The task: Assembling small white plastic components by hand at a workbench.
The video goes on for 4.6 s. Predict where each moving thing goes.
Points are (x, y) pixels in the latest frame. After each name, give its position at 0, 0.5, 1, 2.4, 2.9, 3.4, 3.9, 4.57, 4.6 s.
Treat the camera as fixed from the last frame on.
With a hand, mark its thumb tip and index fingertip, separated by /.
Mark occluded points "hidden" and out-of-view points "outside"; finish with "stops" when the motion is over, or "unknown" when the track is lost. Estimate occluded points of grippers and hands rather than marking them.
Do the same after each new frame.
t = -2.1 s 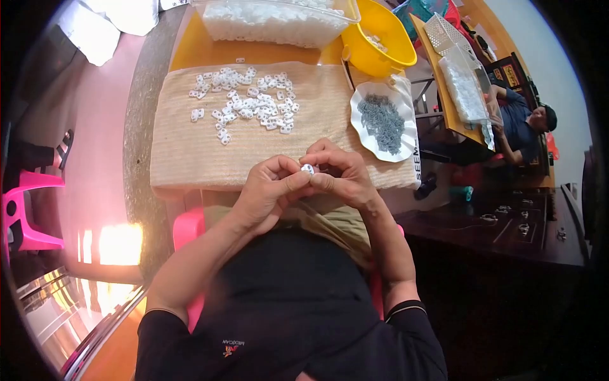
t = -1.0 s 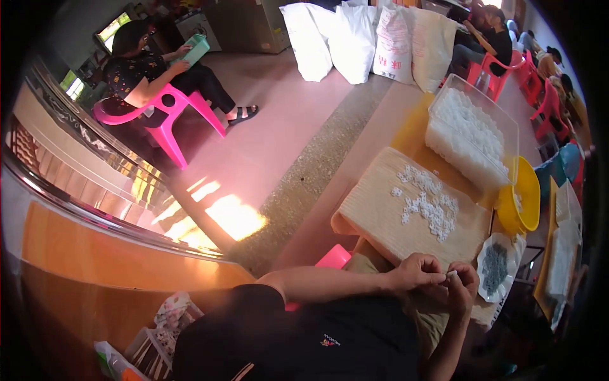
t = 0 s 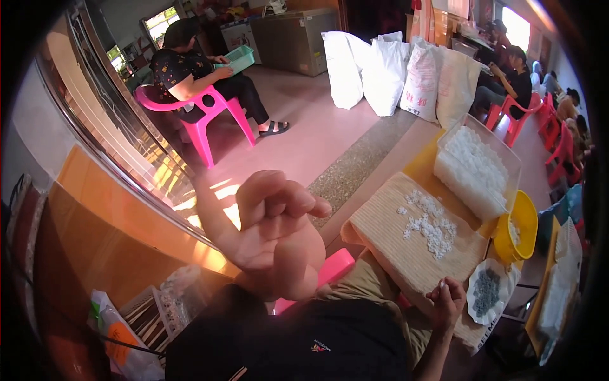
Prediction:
left hand: (282, 259)/(194, 187) (384, 224)/(362, 175) (416, 245)/(418, 226) (410, 229)/(407, 206) (421, 248)/(419, 212) (426, 270)/(431, 253) (421, 281)/(427, 268) stops

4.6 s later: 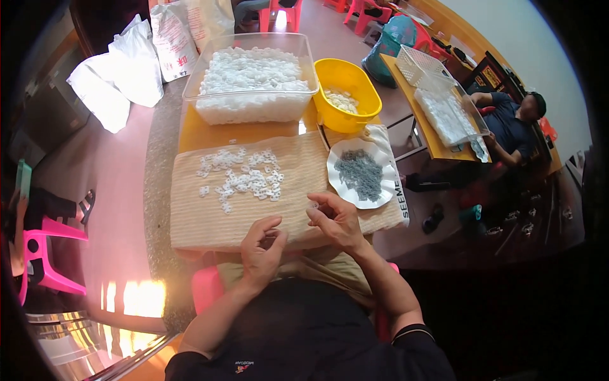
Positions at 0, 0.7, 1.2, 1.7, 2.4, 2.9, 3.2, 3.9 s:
small white plastic component: (313, 206) (362, 171) (375, 150) hidden hidden hidden hidden hidden
small white plastic component: hidden hidden hidden hidden hidden (283, 217) (287, 228) (296, 234)
left hand: (284, 235)/(279, 218) (287, 240)/(284, 228) (285, 240)/(282, 227) (290, 240)/(290, 227) (292, 240)/(291, 228) (278, 224)/(282, 217) (279, 228)/(286, 223) (290, 237)/(291, 230)
right hand: (311, 211)/(310, 197) (359, 177)/(360, 164) (379, 151)/(381, 140) (356, 108)/(356, 101) (287, 179)/(288, 174) (289, 218)/(288, 211) (292, 231)/(290, 224) (315, 230)/(314, 221)

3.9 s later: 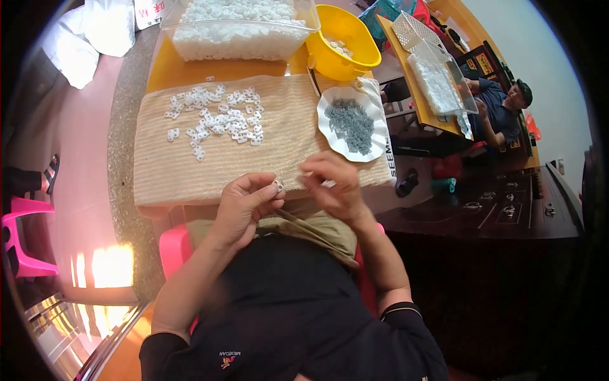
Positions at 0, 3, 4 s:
right hand: (302, 181)/(302, 170) (344, 133)/(345, 129) (294, 194)/(292, 191)

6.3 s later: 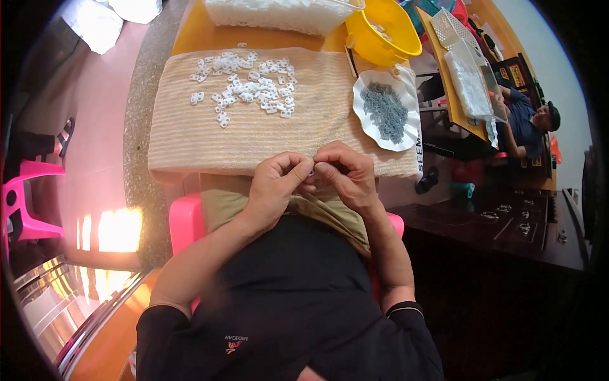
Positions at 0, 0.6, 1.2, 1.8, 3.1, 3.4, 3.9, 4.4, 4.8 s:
small white plastic component: (312, 167) (310, 164) (311, 165) (310, 170) (310, 166) (312, 165) (303, 155) (297, 152) (296, 151)
right hand: (319, 166)/(317, 162) (321, 162)/(317, 162) (319, 163)/(316, 165) (315, 168)/(313, 168) (317, 167)/(314, 171) (318, 163)/(315, 166) (323, 134)/(319, 131) (259, 99)/(260, 94) (259, 101)/(261, 97)

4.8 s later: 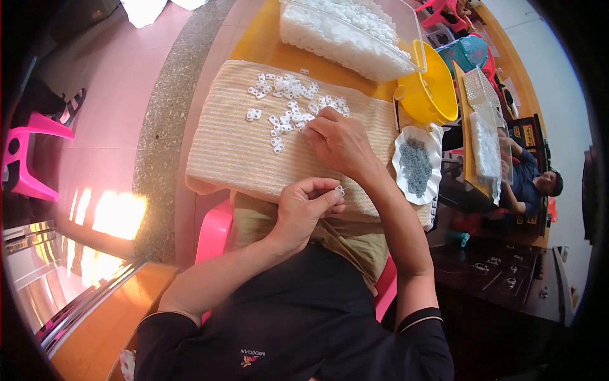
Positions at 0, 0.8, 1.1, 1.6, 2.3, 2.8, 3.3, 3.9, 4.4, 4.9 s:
right hand: (313, 134)/(314, 131) (317, 135)/(318, 132) (319, 134)/(316, 128) (313, 122)/(308, 117) (307, 124)/(312, 120) (342, 131)/(343, 126) (362, 164)/(360, 155) (361, 172)/(357, 163) (361, 171)/(364, 166) (366, 172)/(366, 166)

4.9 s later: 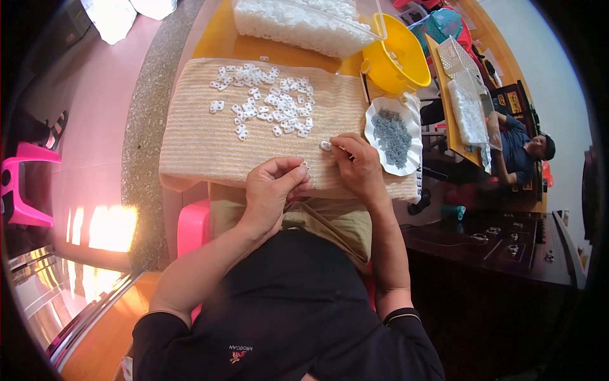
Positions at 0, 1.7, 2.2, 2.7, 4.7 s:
small white plastic cover plate: (325, 146) (327, 156) (330, 156) (325, 161) (318, 170)
right hand: (337, 148)/(337, 141) (329, 163)/(324, 150) (330, 164)/(325, 151) (330, 162)/(323, 154) (322, 177)/(315, 163)

